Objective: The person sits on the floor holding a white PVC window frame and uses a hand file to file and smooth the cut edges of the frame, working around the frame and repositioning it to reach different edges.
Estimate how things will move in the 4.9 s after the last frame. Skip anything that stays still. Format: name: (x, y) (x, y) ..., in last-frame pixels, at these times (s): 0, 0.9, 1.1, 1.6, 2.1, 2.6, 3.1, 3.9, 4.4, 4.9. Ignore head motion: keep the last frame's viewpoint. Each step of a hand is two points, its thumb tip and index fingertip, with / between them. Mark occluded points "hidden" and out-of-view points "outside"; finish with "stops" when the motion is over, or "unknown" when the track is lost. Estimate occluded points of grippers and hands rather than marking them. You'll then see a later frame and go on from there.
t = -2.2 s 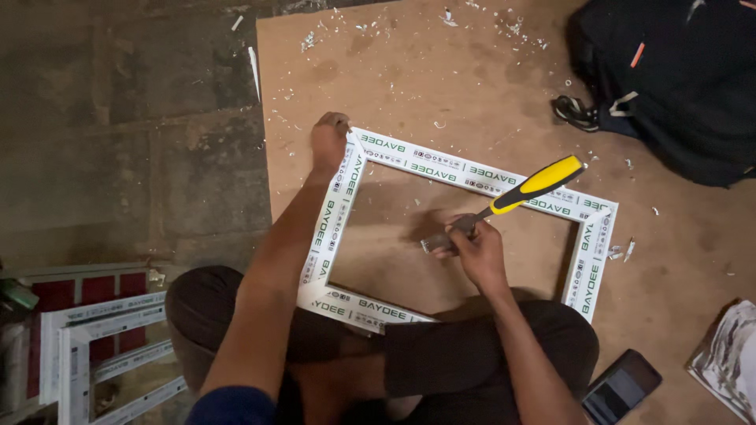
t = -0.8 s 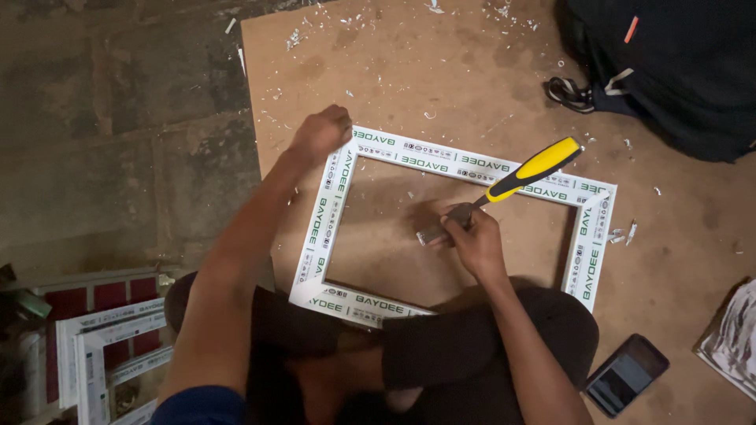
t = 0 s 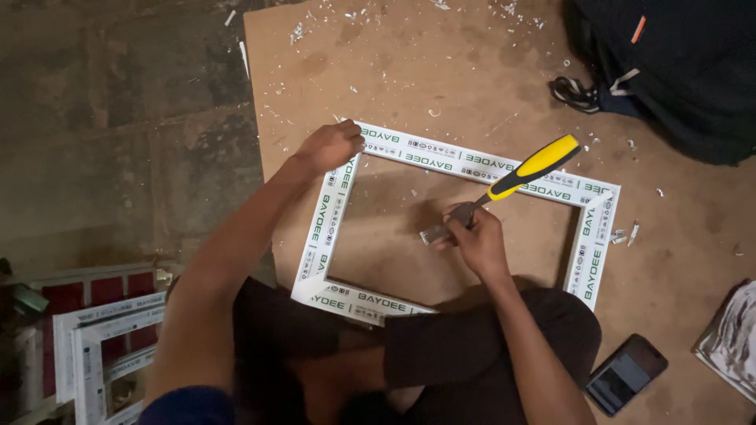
left hand: (358, 150)/(355, 147) (352, 141)/(355, 136) (352, 136)/(355, 133) (352, 132)/(350, 123) (346, 128)/(350, 121) (343, 130)/(345, 128) (353, 131)/(352, 127) (353, 136)/(358, 131) (342, 128)/(341, 129) (349, 129)/(349, 129)
right hand: (449, 219)/(445, 213) (447, 220)/(445, 214) (450, 219)/(447, 213) (451, 218)/(449, 213) (449, 218)/(446, 214) (449, 221)/(444, 214) (449, 217)/(446, 213) (451, 231)/(446, 225) (443, 233)/(441, 227) (443, 224)/(440, 218)

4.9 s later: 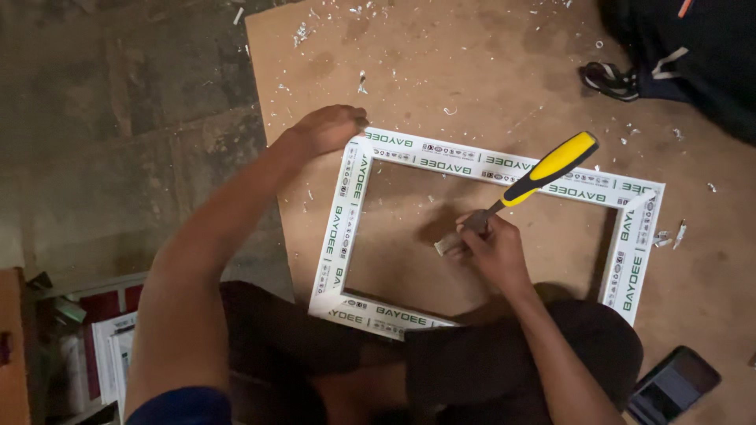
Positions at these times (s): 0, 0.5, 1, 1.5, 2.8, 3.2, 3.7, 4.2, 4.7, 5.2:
white PVC window frame: (484, 244) (485, 243) (486, 244) (486, 245) (480, 239) (480, 239) (480, 239) (468, 222) (475, 222) (474, 219)
hand file with yellow and black handle: (515, 194) (514, 195) (513, 193) (513, 191) (517, 191) (518, 193) (451, 228) (435, 195) (425, 191) (415, 189)
left hand: (360, 132)/(360, 131) (358, 128)/(365, 125) (350, 132)/(352, 130) (346, 134)/(351, 133) (368, 189)/(371, 185) (370, 153)/(363, 138) (406, 247)/(406, 234) (386, 156)/(338, 132) (382, 153)/(350, 130) (383, 145)/(355, 123)
right hand: (463, 231)/(460, 224) (462, 230)/(459, 223) (461, 231)/(457, 223) (464, 227)/(459, 222) (466, 225)/(462, 218) (463, 226)/(459, 218) (427, 261)/(436, 242) (437, 218)/(442, 196) (432, 204)/(439, 191) (426, 208)/(429, 185)

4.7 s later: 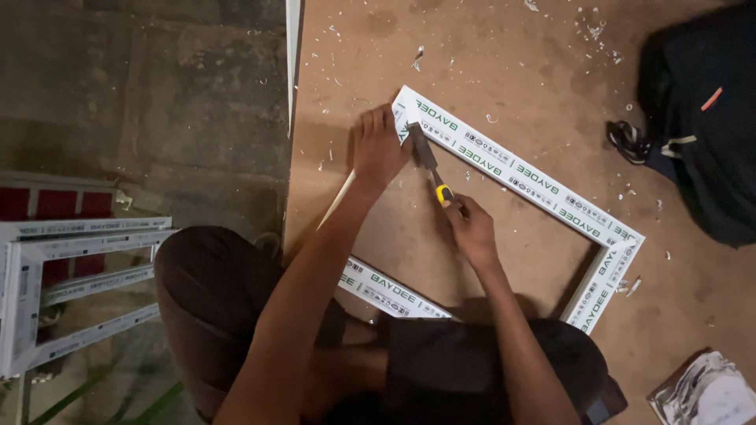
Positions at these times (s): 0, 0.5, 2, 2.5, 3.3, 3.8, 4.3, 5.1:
hand file with yellow and black handle: (442, 189) (437, 184) (415, 136) (439, 181) (432, 182) (430, 177) (427, 171) (427, 152)
left hand: (410, 138)/(388, 104) (415, 131)/(395, 98) (405, 107)/(392, 104) (423, 124)/(402, 92) (418, 125)/(402, 104) (417, 123)/(396, 105) (416, 126)/(393, 105) (418, 135)/(397, 105)
right hand: (447, 203)/(454, 192) (443, 206)/(451, 184) (416, 153)/(425, 130) (442, 200)/(450, 177) (434, 196)/(443, 174) (430, 190)/(440, 168) (427, 185)/(438, 164) (427, 165)/(438, 144)

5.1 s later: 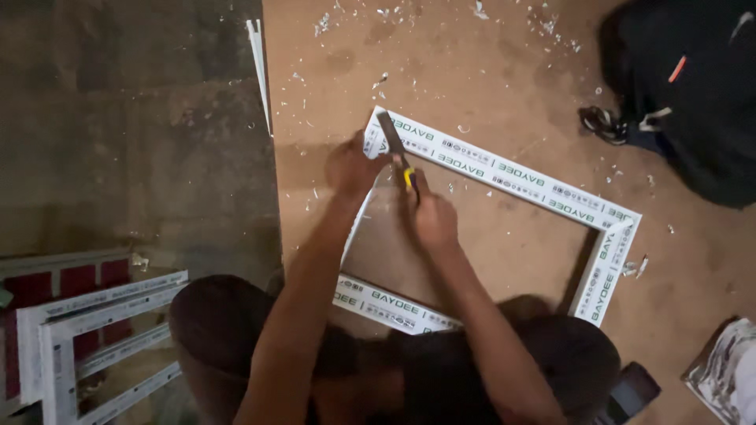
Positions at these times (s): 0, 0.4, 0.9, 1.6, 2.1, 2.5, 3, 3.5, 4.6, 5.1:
white PVC window frame: (472, 236) (472, 236) (475, 234) (473, 234) (473, 233) (473, 233) (473, 233) (471, 232) (458, 226) (460, 226)
hand file with yellow and black handle: (406, 172) (424, 181) (421, 196) (427, 184) (426, 183) (423, 171) (422, 174) (454, 209) (412, 173) (411, 166)
left hand: (395, 158)/(369, 132) (384, 140)/(361, 136) (374, 142)/(369, 132) (375, 141)/(366, 132) (375, 141)/(365, 133) (375, 142)/(366, 135) (374, 141)/(366, 132) (385, 125)/(366, 130) (376, 186)/(349, 168) (380, 185)/(350, 168)
right hand: (408, 184)/(416, 162) (428, 192)/(432, 168) (427, 216)/(432, 192) (432, 202)/(436, 176) (430, 196)/(435, 173) (429, 192)/(435, 169) (424, 188)/(429, 164) (466, 227)/(465, 205) (416, 191)/(423, 171) (414, 182)/(422, 158)

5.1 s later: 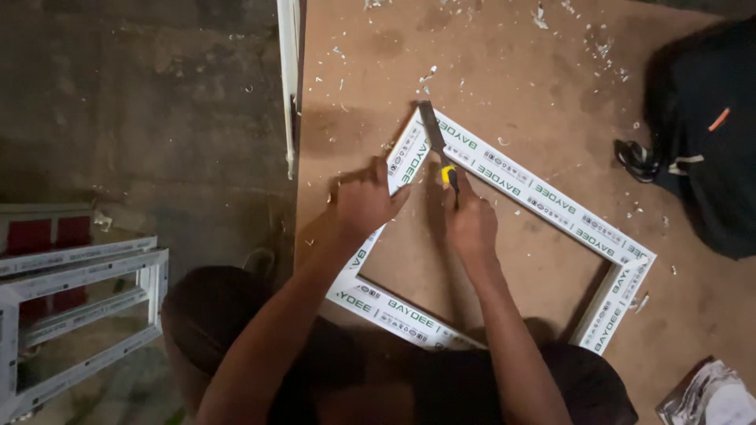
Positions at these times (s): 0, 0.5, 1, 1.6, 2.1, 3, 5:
white PVC window frame: (486, 242) (489, 249) (486, 245) (488, 247) (493, 250) (491, 248) (439, 214)
hand file with yellow and black handle: (448, 172) (474, 188) (465, 310) (455, 309) (465, 208) (449, 204) hidden
left hand: (407, 186)/(377, 162) (406, 181)/(385, 148) (421, 157)/(427, 101) (422, 155)/(430, 109) (418, 164)/(401, 117) (419, 162)/(397, 118) (437, 117)/(436, 83)
right hand: (449, 191)/(460, 166) (478, 202)/(463, 213) (457, 341)/(456, 319) (449, 338)/(450, 314) (467, 221)/(476, 204) (451, 220)/(455, 205) unknown

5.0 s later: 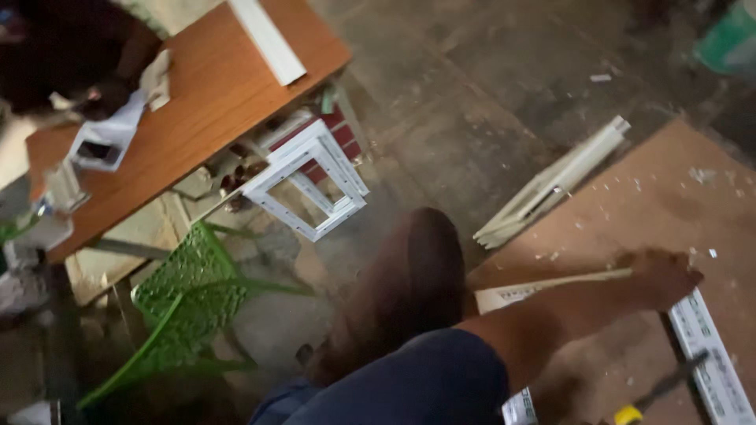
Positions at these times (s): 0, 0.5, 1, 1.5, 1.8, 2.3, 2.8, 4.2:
white PVC window frame: (614, 366) (625, 355) (653, 306) (709, 256) (675, 383) (643, 409) (623, 412) (626, 422)
hand file with yellow and black handle: hidden hidden hidden (687, 294) (561, 344) (539, 403) (566, 404) outside
left hand: (690, 297)/(711, 275) (722, 322)/outside (615, 337)/(590, 285) (543, 375)/(538, 361) outside (560, 281)/(547, 271) (570, 301)/(573, 299) (587, 302)/(607, 275)

